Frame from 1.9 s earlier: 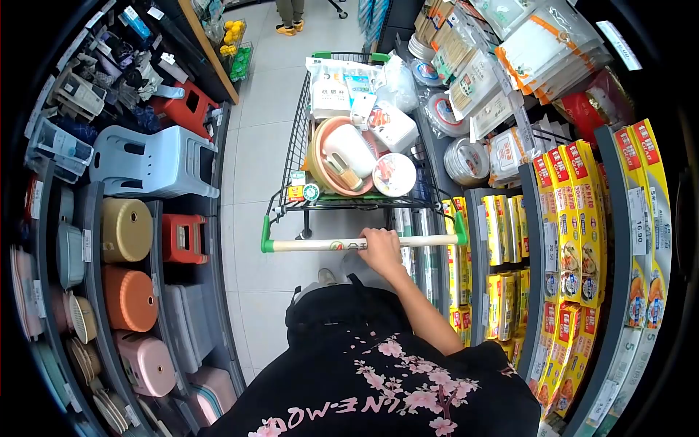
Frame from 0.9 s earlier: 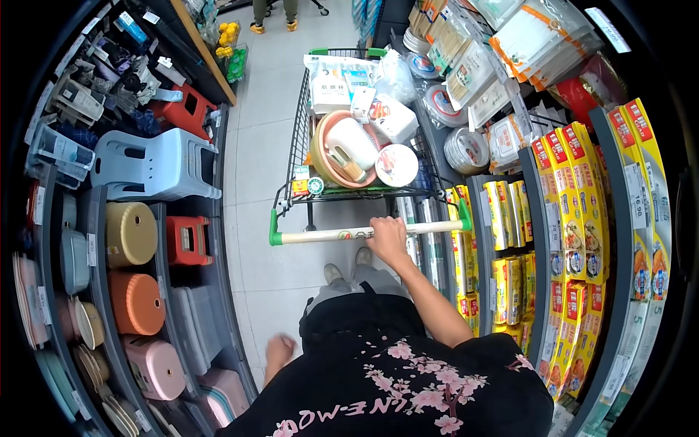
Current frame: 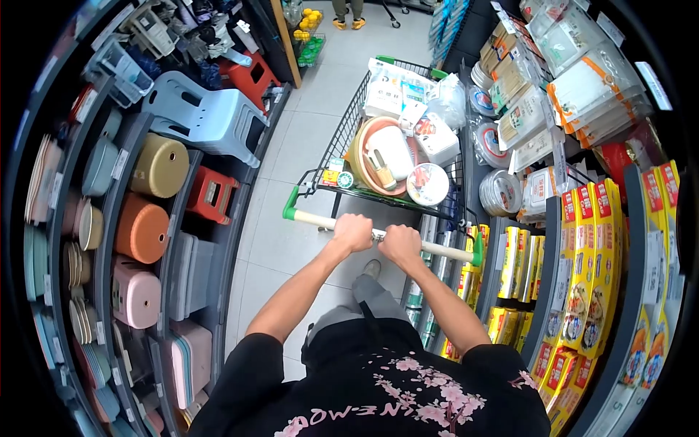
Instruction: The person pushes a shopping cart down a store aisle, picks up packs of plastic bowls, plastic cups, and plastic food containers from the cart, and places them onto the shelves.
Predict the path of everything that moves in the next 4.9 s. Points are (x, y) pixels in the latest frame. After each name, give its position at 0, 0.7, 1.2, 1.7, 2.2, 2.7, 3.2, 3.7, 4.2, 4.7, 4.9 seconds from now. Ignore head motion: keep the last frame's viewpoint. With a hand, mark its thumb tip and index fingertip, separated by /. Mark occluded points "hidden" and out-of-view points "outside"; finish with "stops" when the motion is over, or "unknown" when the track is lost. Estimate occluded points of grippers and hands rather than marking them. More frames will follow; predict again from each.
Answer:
shopping cart with green trim: (398, 162) (381, 206) (348, 232) (341, 254) (342, 263) (374, 238) (375, 225) (369, 216) (369, 205) (368, 198) (365, 193)
left hand: (366, 238)/(362, 235) (362, 265)/(359, 260) (357, 303)/(354, 298) (365, 334)/(359, 331) (389, 334)/(381, 334) (440, 296)/(433, 299) (453, 264)/(447, 268) (460, 231)/(455, 236) (450, 192)/(447, 198) (431, 164)/(430, 170) (425, 156)/(423, 162)
right hand: (390, 241)/(393, 239) (384, 267)/(389, 262) (374, 300)/(381, 293) (372, 331)/(387, 320) (395, 331)/(402, 316) (443, 289)/(444, 276) (458, 254)/(453, 244) (458, 220)/(452, 213) (447, 182)/(439, 179) (428, 153)/(418, 152) (417, 148)/(410, 147)

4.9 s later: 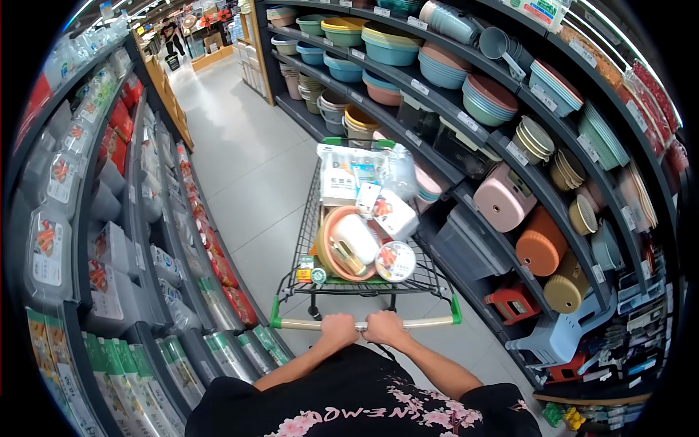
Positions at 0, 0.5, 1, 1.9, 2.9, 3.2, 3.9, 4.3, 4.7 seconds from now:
shopping cart with green trim: (360, 233) (372, 253) (403, 294) (405, 311) (377, 290) (363, 277) (366, 253) (363, 234) (362, 213)
left hand: (355, 331)/(350, 328) (381, 348)/(371, 346) (424, 380)/(413, 377) (428, 383)/(417, 382) (422, 375)/(399, 376) (408, 371)/(392, 369) (411, 367)/(394, 366) (403, 358)/(385, 360) (394, 346)/(376, 348)
right hand: (369, 330)/(375, 328) (394, 345)/(400, 339) (440, 375)/(444, 363) (441, 378)/(446, 364) (423, 371)/(431, 358) (419, 367)/(427, 356) (419, 361)/(428, 348) (408, 356)/(416, 342) (407, 344)/(411, 332)

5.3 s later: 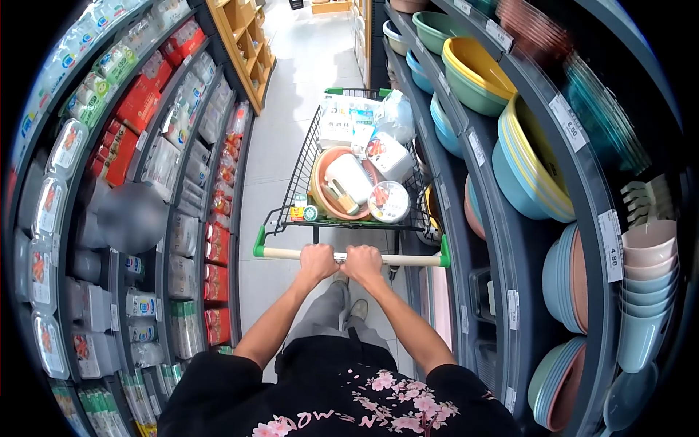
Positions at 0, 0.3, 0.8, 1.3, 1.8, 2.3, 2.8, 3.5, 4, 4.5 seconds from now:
shopping cart with green trim: (356, 175) (358, 171) (360, 165) (361, 160) (361, 157) (360, 158) (365, 167) (358, 167) stops
left hand: (337, 260)/(331, 258) (340, 253)/(332, 252) (337, 238)/(330, 236) (332, 225)/(324, 223) (329, 217)/(320, 215) (306, 223)/(301, 213) (261, 214)/(266, 210) (260, 181)/(268, 180) (377, 87)/(378, 83) (388, 77)/(392, 79)
right hand: (350, 260)/(354, 256) (350, 253)/(356, 250) (344, 236)/(352, 234) (337, 224)/(344, 222) (334, 216)/(340, 214) (339, 222)/(344, 220) (295, 220)/(303, 212) (297, 171)/(300, 173) (382, 108)/(395, 119) (394, 99)/(397, 113)

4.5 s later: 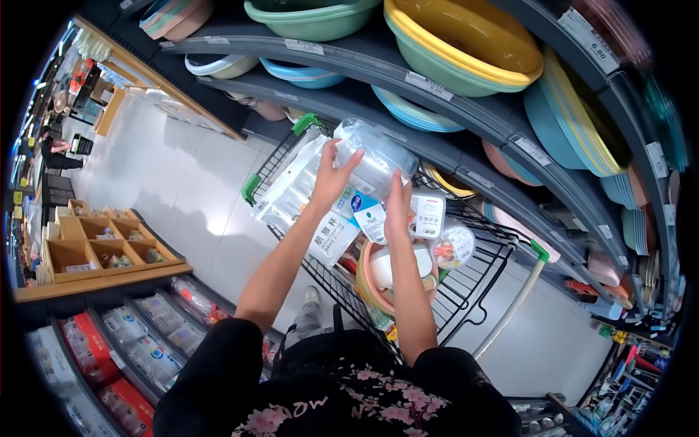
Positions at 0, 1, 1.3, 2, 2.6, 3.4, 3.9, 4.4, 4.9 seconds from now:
pack of clear plastic bowls: (374, 158) (207, 245) (178, 254) (124, 325) (143, 408) outside outside outside outside
left hand: (366, 154)/(348, 140) (187, 331)/(189, 276) (181, 341)/(154, 330) (96, 404)/(88, 366) outside outside outside outside outside
right hand: (400, 172)/(400, 173) (278, 167)/(224, 195) (208, 192)/(208, 170) (202, 341)/(188, 334) (189, 414)/(181, 420) outside (178, 420)/(183, 423) (189, 420)/(200, 426) (200, 415)/(213, 421)

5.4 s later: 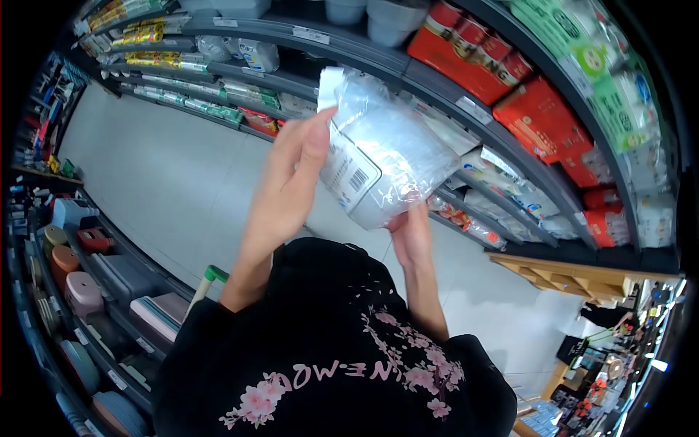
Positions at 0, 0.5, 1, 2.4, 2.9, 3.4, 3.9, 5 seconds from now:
pack of clear plastic bowls: (382, 153) (324, 95) (269, 74) (235, 113) (268, 104) (298, 66) (312, 61) (318, 68)
left hand: (325, 131)/(337, 116) (189, 75)/(209, 31) (209, 120)/(193, 58) (203, 129)/(222, 120) (250, 111)/(254, 110) (290, 63)/(290, 59) (311, 59)/(308, 50) (316, 65)/(309, 51)
right hand: (413, 188)/(400, 175) (302, 144)/(301, 137) (291, 140)/(312, 109) (232, 124)/(262, 106) (262, 133)/(295, 104) (295, 83)/(329, 61) (310, 63)/(328, 63) (315, 76)/(337, 68)

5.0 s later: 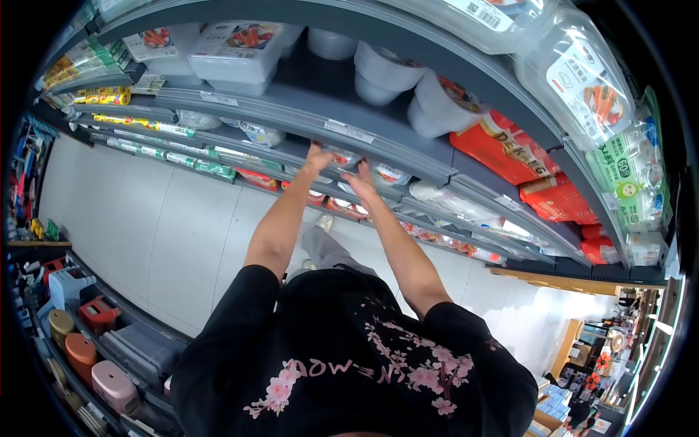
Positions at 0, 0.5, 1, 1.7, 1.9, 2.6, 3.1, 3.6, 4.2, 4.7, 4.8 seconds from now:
left hand: (339, 156)/(325, 134) (357, 272)/(353, 228) (430, 336)/(462, 258) (522, 372)/(543, 349) (524, 390)/(526, 389) (503, 411)/outside outside outside outside outside (415, 435)/(415, 434)
right hand: (343, 174)/(361, 157) (363, 273)/(371, 231) (443, 341)/(472, 267) (524, 374)/(544, 361) (519, 391)/(524, 396) (498, 413)/outside outside outside outside outside outside

